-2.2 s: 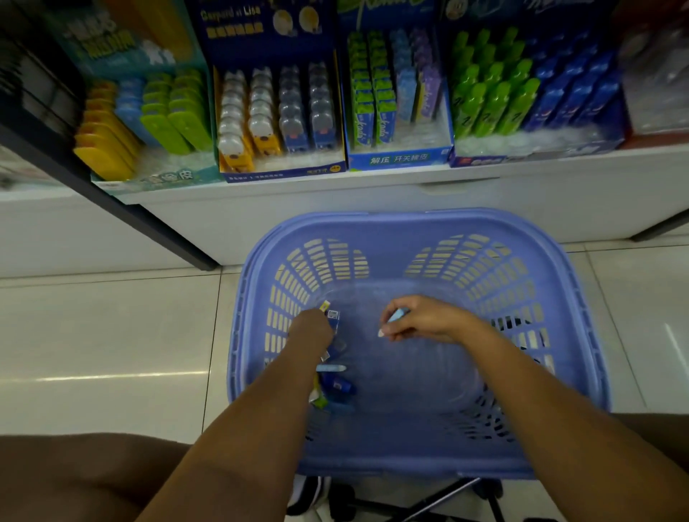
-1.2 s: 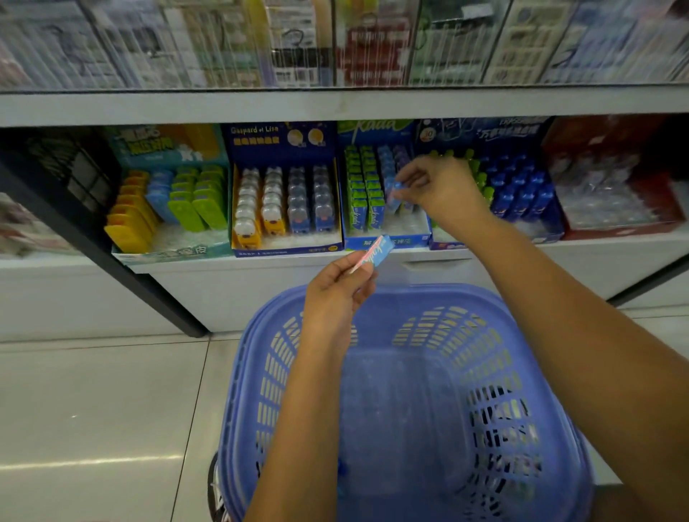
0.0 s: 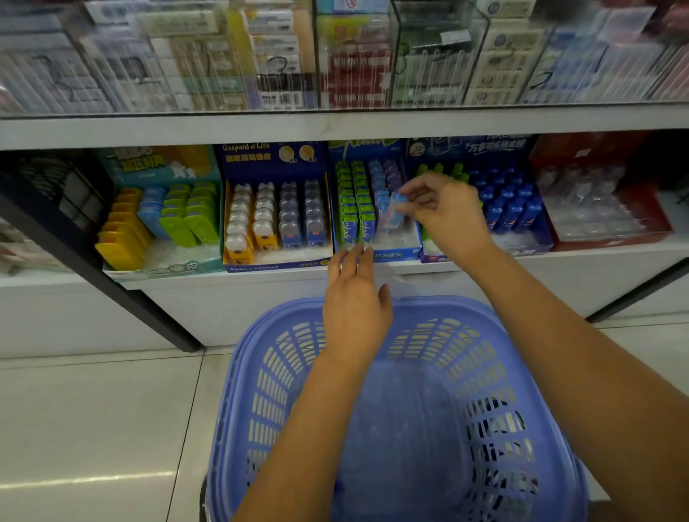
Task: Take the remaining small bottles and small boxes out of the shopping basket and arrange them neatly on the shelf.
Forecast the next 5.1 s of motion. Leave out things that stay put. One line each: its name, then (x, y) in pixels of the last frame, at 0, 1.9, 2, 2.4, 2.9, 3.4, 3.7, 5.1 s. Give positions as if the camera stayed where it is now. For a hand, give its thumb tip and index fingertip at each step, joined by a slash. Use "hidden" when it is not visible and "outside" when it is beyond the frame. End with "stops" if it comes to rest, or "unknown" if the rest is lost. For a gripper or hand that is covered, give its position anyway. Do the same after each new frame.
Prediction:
blue bottle with clear cap: hidden (386, 398) (383, 382) (363, 292) (314, 241) hidden hidden (316, 242)
blue bottle with clear cap: hidden hidden (332, 422) (339, 328) (289, 289) (282, 262) (286, 233) (290, 244)
right hand: (399, 206)/(400, 195) (368, 391)/(380, 395) (374, 364)/(377, 382) (379, 280)/(374, 277) (314, 230)/(306, 216) (287, 242)/(284, 221) (284, 227)/(286, 214) (328, 492)/(330, 465)

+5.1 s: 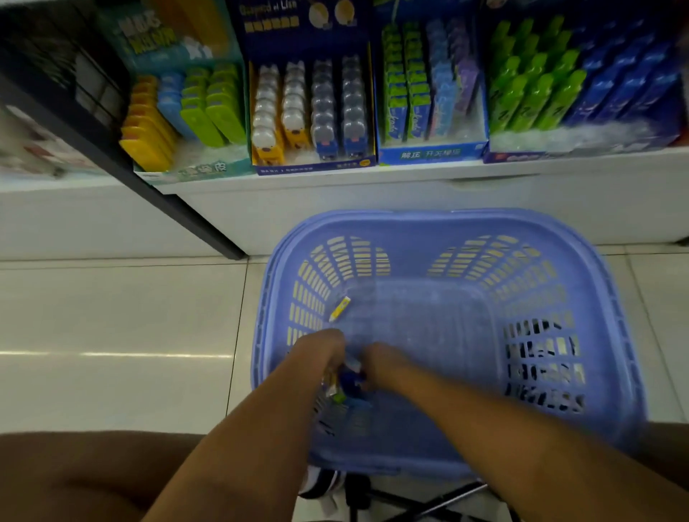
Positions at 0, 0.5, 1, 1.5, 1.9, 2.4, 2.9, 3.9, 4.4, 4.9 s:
dark blue mini cola bottle: (351, 380) (420, 345) (432, 307) (468, 256) (497, 196) outside (661, 114) (667, 105) stops
light blue flat bottle: (358, 404) (358, 404) (364, 398) (413, 267) (460, 206) (490, 184) (512, 184) (224, 105) (174, 118) (181, 129)
left hand: (330, 370)/(327, 362) (354, 398)/(350, 384) (355, 402)/(350, 387) (409, 268)/(422, 272) (451, 210)/(464, 211) (481, 187)/(496, 185) (503, 184)/(513, 185) (218, 137)/(214, 129) (226, 176)/(207, 149) (225, 176)/(209, 150)
right hand: (364, 387)/(366, 366) (422, 352)/(434, 357) (441, 316)/(432, 301) (469, 242)/(467, 244) (488, 186)/(489, 172) outside (657, 110)/(671, 90) (217, 101)/(206, 68) (169, 116)/(167, 99) (184, 107)/(180, 107)

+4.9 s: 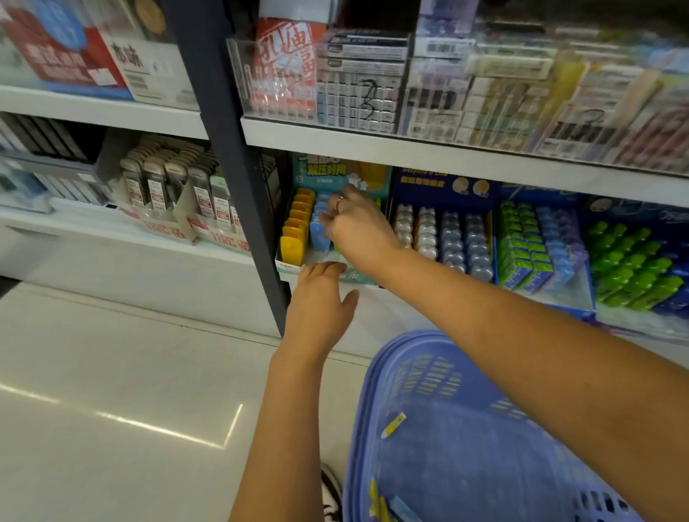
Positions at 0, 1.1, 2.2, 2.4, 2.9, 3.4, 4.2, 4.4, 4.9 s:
purple and yellow small box: (394, 424) (400, 433) (583, 360) (600, 354) (638, 290) (588, 268) (587, 273) (609, 277) hidden
purple and yellow small box: (374, 498) hidden (519, 372) (553, 360) (548, 330) (531, 321) (537, 311) (565, 301) (579, 273)
left hand: (354, 283)/(342, 257) (388, 491)/(374, 481) (515, 363)/(539, 361) (572, 362)/(578, 363) (559, 314)/(582, 332) (531, 322)/(554, 318) (550, 312)/(556, 315) (582, 308)/(581, 301) (558, 335)/(554, 289)
right hand: (334, 220)/(326, 217) (404, 423)/(398, 422) (585, 354)/(564, 346) (591, 338)/(601, 340) (630, 284)/(630, 283) (587, 274)/(586, 256) (591, 270)/(596, 261) (598, 320)/(599, 310) (609, 272)/(609, 262)

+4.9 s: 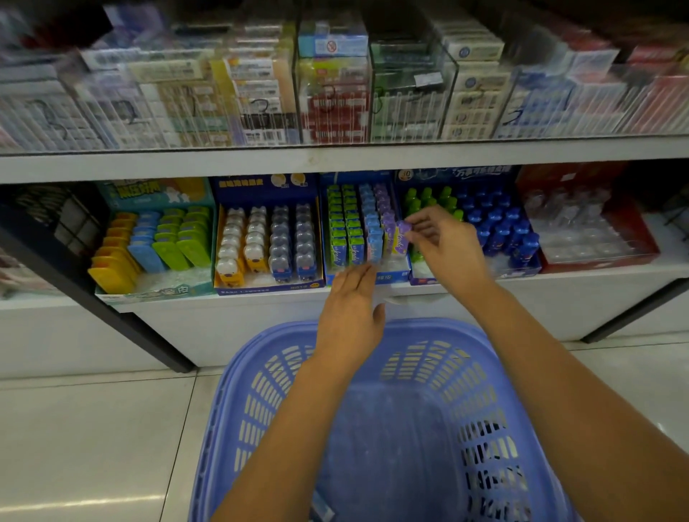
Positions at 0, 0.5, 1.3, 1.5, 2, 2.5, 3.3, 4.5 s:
light blue and pink small box: (322, 507) (322, 507) (322, 507) (316, 482) (345, 425) (366, 334) (373, 251) (375, 251)
purple and yellow small box: outside outside outside outside (310, 434) (328, 341) (311, 317) (386, 258)
left hand: (381, 299)/(373, 258) (382, 302)/(374, 258) (291, 497)/(286, 493) (300, 496)/(291, 489) (322, 415)/(330, 418) (358, 335)/(355, 345) (315, 287)/(337, 297) (375, 273)/(369, 261)
right hand: (408, 232)/(407, 224) (400, 246)/(399, 239) (313, 497)/(322, 490) (318, 486)/(324, 471) (351, 433)/(355, 417) (342, 353)/(348, 330) (374, 249)/(372, 236) (399, 248)/(398, 237)

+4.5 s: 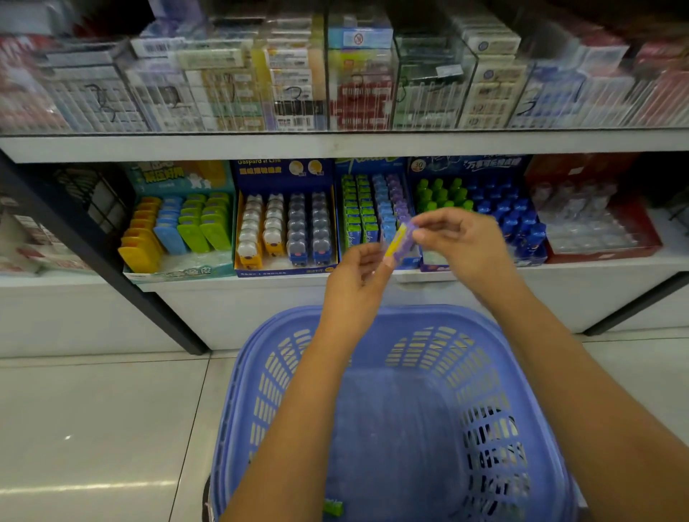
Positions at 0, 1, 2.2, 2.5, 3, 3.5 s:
green and blue small box: (333, 507) (333, 507) (347, 458) (373, 389) (385, 234) (371, 241)
left hand: (389, 256)/(383, 246) (358, 397)/(358, 387) (343, 466)/(331, 458) (368, 383)/(378, 387) (354, 276)/(351, 251) (364, 287)/(355, 248)
right hand: (413, 234)/(412, 223) (389, 401)/(393, 396) (382, 434)/(384, 431) (385, 378)/(379, 365) (392, 230)/(393, 217) (372, 238)/(373, 229)

